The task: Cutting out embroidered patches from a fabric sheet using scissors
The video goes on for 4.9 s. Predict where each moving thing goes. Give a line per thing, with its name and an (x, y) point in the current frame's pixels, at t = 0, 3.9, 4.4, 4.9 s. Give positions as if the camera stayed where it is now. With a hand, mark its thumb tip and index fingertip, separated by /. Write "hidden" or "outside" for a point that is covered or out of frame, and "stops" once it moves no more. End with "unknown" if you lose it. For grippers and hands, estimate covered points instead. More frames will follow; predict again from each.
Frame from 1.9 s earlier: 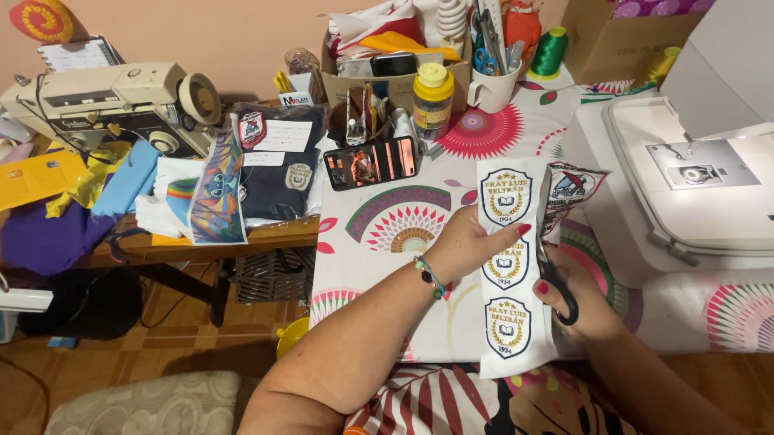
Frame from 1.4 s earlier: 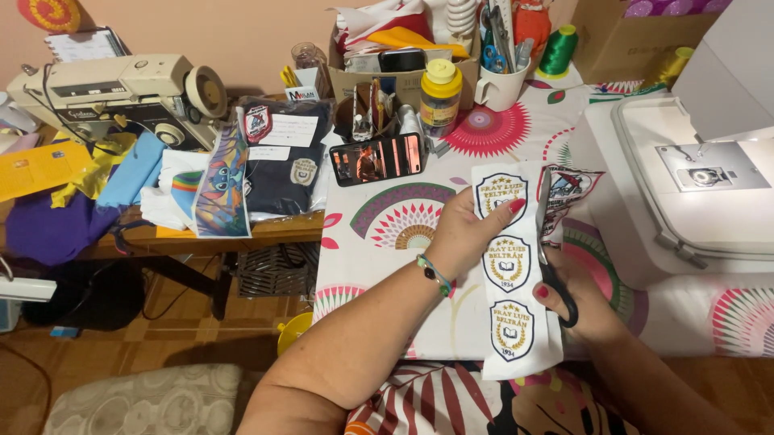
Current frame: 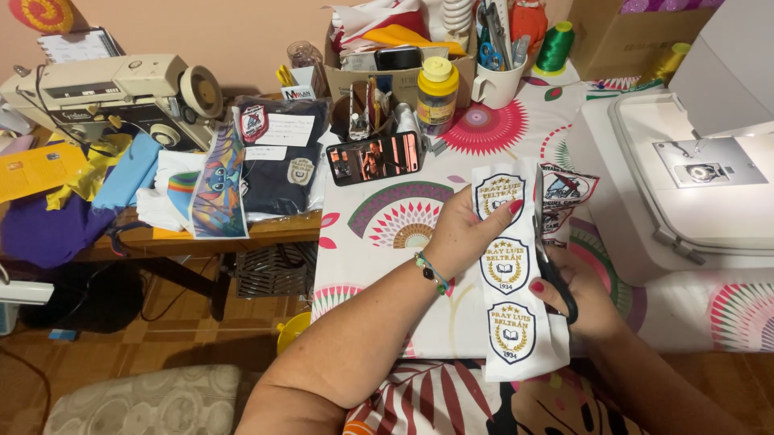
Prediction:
white fabric strip with shield patches: (509, 268) (506, 286) stops

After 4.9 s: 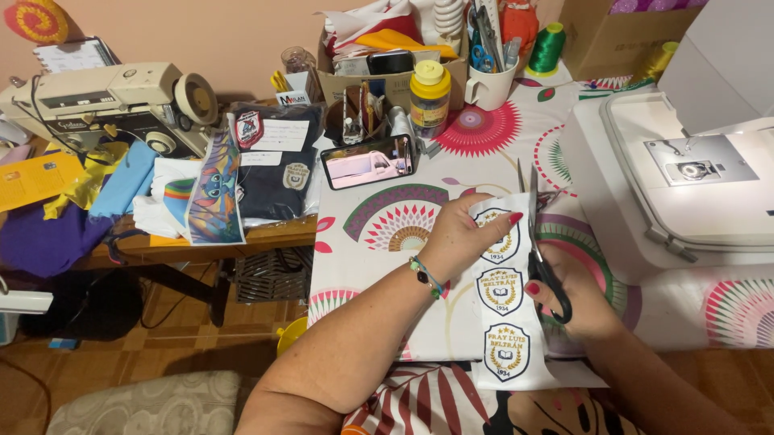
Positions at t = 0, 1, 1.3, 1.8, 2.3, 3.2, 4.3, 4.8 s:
black-handled scissors: (535, 249) (538, 246) (538, 245) (538, 243) (554, 210) (556, 199) (567, 195) (556, 197)
white fabric strip with shield patches: (502, 290) (500, 295) (500, 296) (499, 295) (495, 272) (492, 213) (501, 205) (483, 209)
left hand: (517, 212)/(512, 206) (526, 224)/(521, 216) (525, 226)/(519, 218) (524, 225)/(519, 216) (496, 187)/(494, 192) (496, 185)/(496, 186) (511, 201)/(511, 199) (500, 204)/(498, 194)
right hand: (516, 274)/(517, 262) (518, 280)/(518, 256) (519, 280)/(519, 255) (525, 264)/(524, 266) (507, 252)/(516, 219) (513, 240)/(525, 216) (523, 229)/(536, 204) (526, 230)/(531, 203)

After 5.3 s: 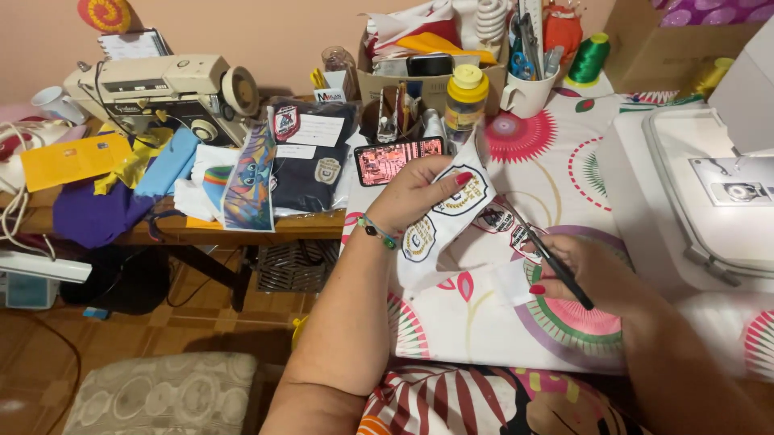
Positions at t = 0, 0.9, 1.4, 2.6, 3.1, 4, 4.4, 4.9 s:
white fabric strip with shield patches: (450, 211) (469, 230) (466, 231) (466, 239) (467, 242) (470, 243) (473, 243) (477, 245)
left hand: (465, 177)/(470, 185) (499, 201)/(500, 196) (497, 201)/(497, 195) (503, 223)/(499, 216) (503, 225)/(499, 217) (507, 223)/(503, 214) (508, 219)/(506, 210) (514, 218)/(510, 210)
right hand: (535, 292)/(528, 255) (526, 292)/(527, 253) (522, 289)/(520, 258) (523, 296)/(521, 265) (524, 295)/(519, 265) (524, 288)/(518, 261) (522, 286)/(516, 262) (523, 281)/(516, 257)

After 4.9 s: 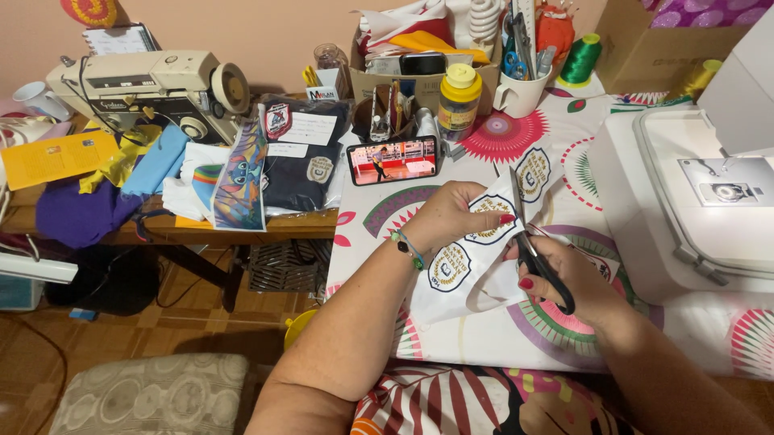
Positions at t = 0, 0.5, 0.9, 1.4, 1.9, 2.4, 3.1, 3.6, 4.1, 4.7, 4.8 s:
white fabric strip with shield patches: (473, 244) (470, 241) (469, 243) (467, 244) (462, 246) (462, 249) (462, 251) (465, 252) (471, 253) (468, 261) (469, 262)
single gold and navy shield patch: hidden hidden hidden hidden hidden hidden (537, 207) (536, 204) (532, 199) (518, 196) (515, 191)
left hand: (510, 218)/(506, 209) (505, 210)/(506, 204) (502, 209)/(505, 204) (498, 212)/(501, 205) (499, 216)/(500, 207) (505, 223)/(506, 217) (501, 223)/(503, 219) (503, 220)/(506, 217) (507, 217)/(508, 215) (515, 231)/(512, 228) (511, 228)/(505, 228)
right hand: (519, 280)/(512, 256) (515, 281)/(514, 259) (516, 281)/(514, 254) (515, 284)/(514, 259) (517, 289)/(518, 261) (516, 292)/(515, 261) (519, 290)/(515, 262) (514, 285)/(512, 264) (515, 279)/(514, 262) (530, 284)/(519, 276) (535, 284)/(520, 276)

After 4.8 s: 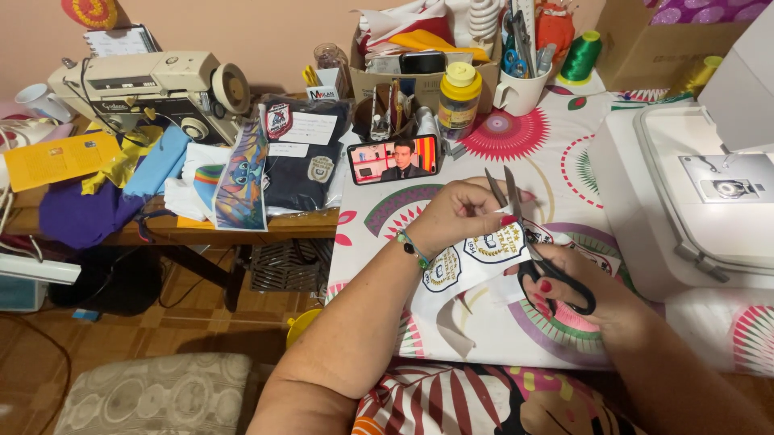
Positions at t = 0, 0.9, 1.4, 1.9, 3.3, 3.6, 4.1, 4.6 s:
black-handled scissors: (524, 238) (594, 206) (614, 151) (573, 162) (497, 202) stops
single gold and navy shield patch: (514, 188) (490, 142) (527, 164) (496, 185) (459, 157) (463, 160) stops
left hand: (511, 225)/(505, 225) (510, 200)/(515, 169) (528, 232)/(536, 217) (510, 196)/(499, 173) (473, 167)/(467, 164) stops
right hand: (535, 281)/(521, 273) (551, 234)/(561, 217) (563, 182)/(576, 153) (521, 201)/(535, 173) (490, 244)/(490, 225) (487, 243)/(483, 225) (487, 239)/(482, 227) (488, 235)/(481, 228)

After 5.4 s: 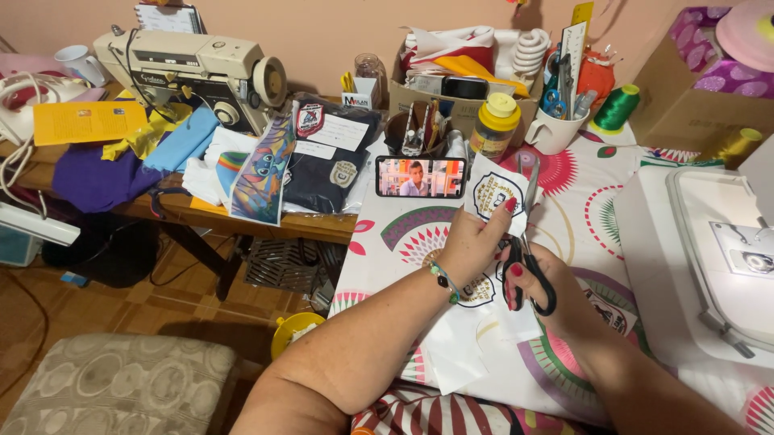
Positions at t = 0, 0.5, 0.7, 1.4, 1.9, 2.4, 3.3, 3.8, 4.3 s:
left hand: (506, 202)/(504, 215) (510, 200)/(507, 210) (513, 199)/(508, 204) (510, 202)/(504, 198) (518, 202)/(512, 201) (517, 204)/(510, 198) (522, 206)/(514, 198) (518, 211)/(514, 202) (520, 211)/(518, 197)

